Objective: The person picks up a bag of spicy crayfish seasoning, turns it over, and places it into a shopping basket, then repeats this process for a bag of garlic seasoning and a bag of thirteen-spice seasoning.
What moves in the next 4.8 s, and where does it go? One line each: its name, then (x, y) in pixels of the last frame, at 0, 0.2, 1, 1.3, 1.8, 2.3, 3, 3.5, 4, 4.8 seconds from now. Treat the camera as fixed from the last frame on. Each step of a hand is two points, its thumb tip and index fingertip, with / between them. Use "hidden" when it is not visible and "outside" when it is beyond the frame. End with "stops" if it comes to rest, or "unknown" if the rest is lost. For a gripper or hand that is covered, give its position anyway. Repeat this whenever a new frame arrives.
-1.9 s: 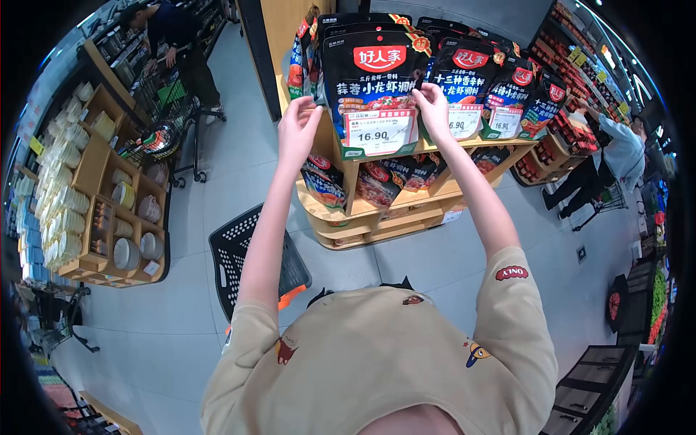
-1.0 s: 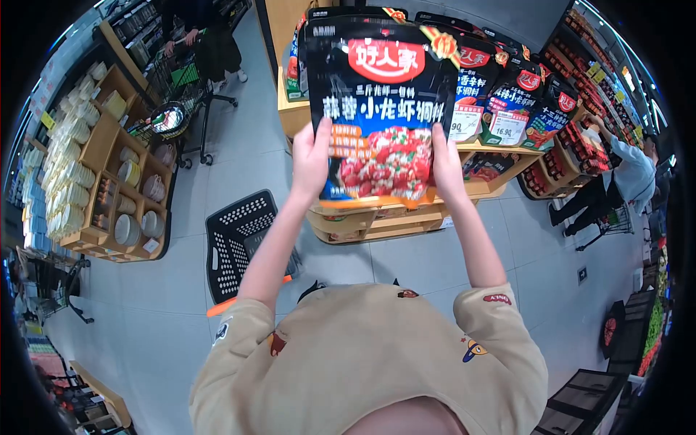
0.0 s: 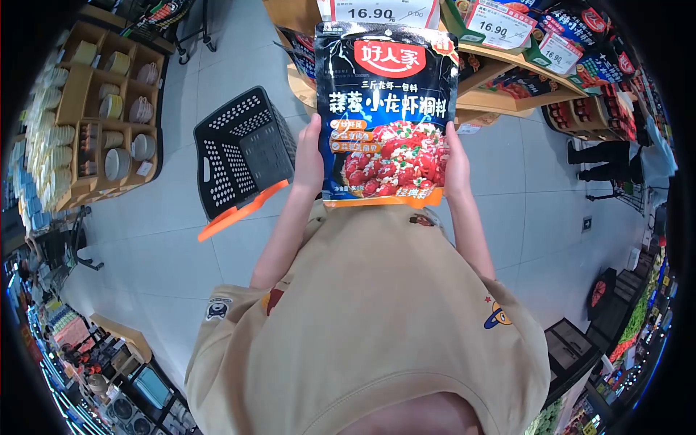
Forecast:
garlic crayfish seasoning bag: (385, 116) (385, 118) (387, 118) (387, 118) (326, 127) (351, 130) (388, 125) stops
left hand: (312, 114)/(337, 120) (317, 116)/(341, 121) (336, 114)/(343, 113) (340, 114)/(344, 113) (326, 114)/(378, 123) (361, 127)/(400, 145) (315, 129)/(347, 130) stops
right hand: (450, 124)/(426, 121) (450, 125)/(425, 121) (450, 125)/(430, 128) (451, 123)/(427, 128) (371, 172)/(357, 157) (401, 120)/(390, 123) (431, 105)/(419, 102) (444, 98)/(425, 96) stops

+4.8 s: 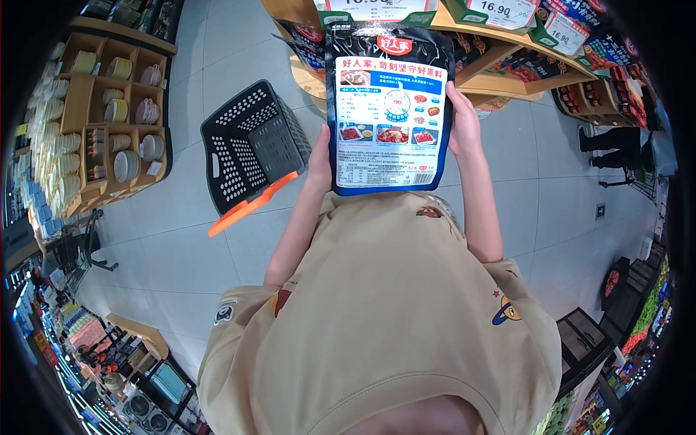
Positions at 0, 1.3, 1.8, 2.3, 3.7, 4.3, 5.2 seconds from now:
garlic crayfish seasoning bag: (389, 110) (389, 115) (378, 112) (335, 105) (347, 108) (332, 131) (312, 115)
thirteen-spice crayfish seasoning bag: outside outside outside outside hidden (416, 81) (399, 89)
right hand: (451, 83)/(431, 82) (451, 88)/(431, 87) (442, 72)/(417, 77) unknown

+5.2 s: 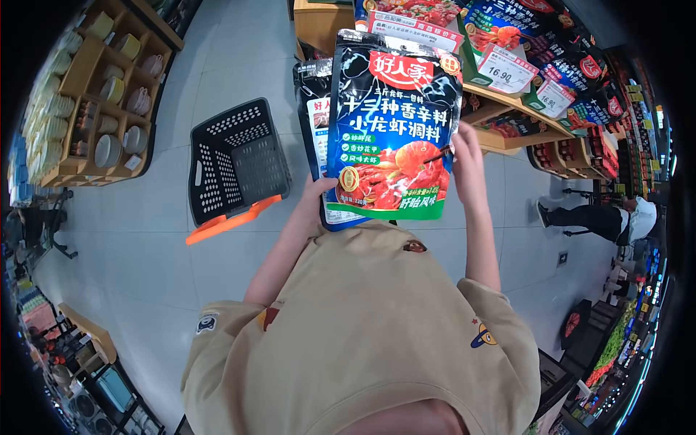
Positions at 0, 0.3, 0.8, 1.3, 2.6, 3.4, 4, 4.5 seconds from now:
garlic crayfish seasoning bag: (316, 136) (315, 134) (313, 137) (319, 136) (439, 173) (422, 167) (349, 140) hidden
thirteen-spice crayfish seasoning bag: (394, 128) (392, 131) (391, 131) (393, 130) (377, 111) (420, 141) (448, 163) (454, 161)
left hand: (333, 181)/(343, 159) (334, 178)/(340, 156) (333, 182)/(339, 158) (344, 187)/(342, 159) (374, 169)/(374, 160) (389, 176)/(390, 159) (302, 165)/(300, 148) unknown
right hand: (450, 136)/(451, 123) (412, 175)/(416, 159) (408, 173)/(414, 156) (378, 187)/(432, 142) (474, 202)/(448, 183) (470, 186)/(448, 173) (494, 188)/(475, 167) (503, 190)/(487, 167)

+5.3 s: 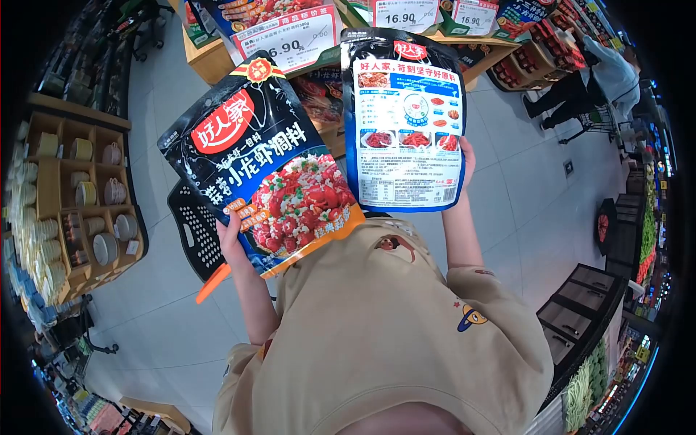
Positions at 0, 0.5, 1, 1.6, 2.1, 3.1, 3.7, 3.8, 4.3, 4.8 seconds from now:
garlic crayfish seasoning bag: hidden (266, 170) (265, 171) (266, 166) (237, 212) (249, 202) (260, 191) stops

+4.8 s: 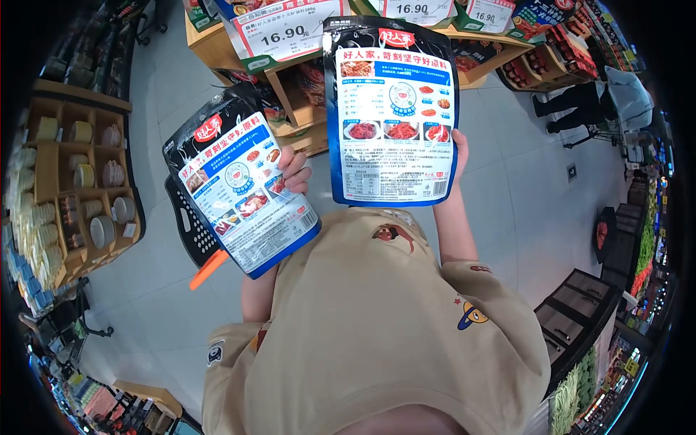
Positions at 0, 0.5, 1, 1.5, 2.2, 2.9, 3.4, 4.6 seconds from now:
garlic crayfish seasoning bag: (244, 183) (238, 185) (229, 192) (221, 197) (220, 196) (212, 199) (296, 124) (376, 116)
thirteen-spice crayfish seasoning bag: (394, 113) (493, 56) outside outside outside outside stops
left hand: (253, 158)/(278, 170) (251, 162)/(276, 173) (242, 167)/(270, 174) (237, 170)/(264, 177) (235, 174)/(261, 180) (221, 171)/(244, 170) (240, 140)/(260, 138) outside
right hand: (455, 130)/(422, 111) (554, 98)/(532, 55) outside outside unknown

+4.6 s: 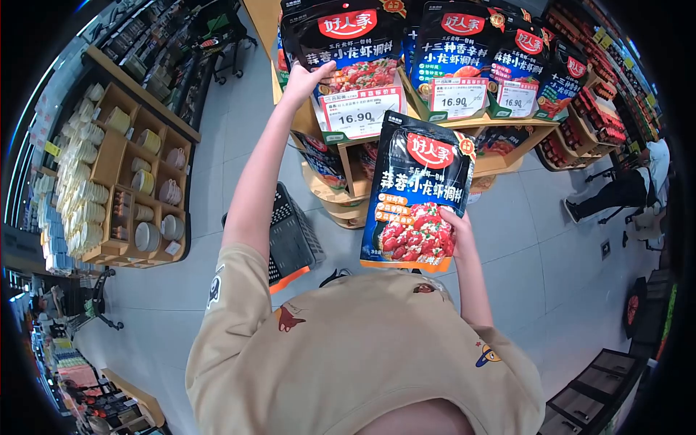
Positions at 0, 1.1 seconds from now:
garlic crayfish seasoning bag: (419, 194) (436, 199)
garlic crayfish seasoning bag: (350, 58) (367, 178)
left hand: (333, 65)/(331, 62) (328, 169)/(340, 171)
right hand: (442, 211)/(440, 196) (427, 215)/(425, 201)

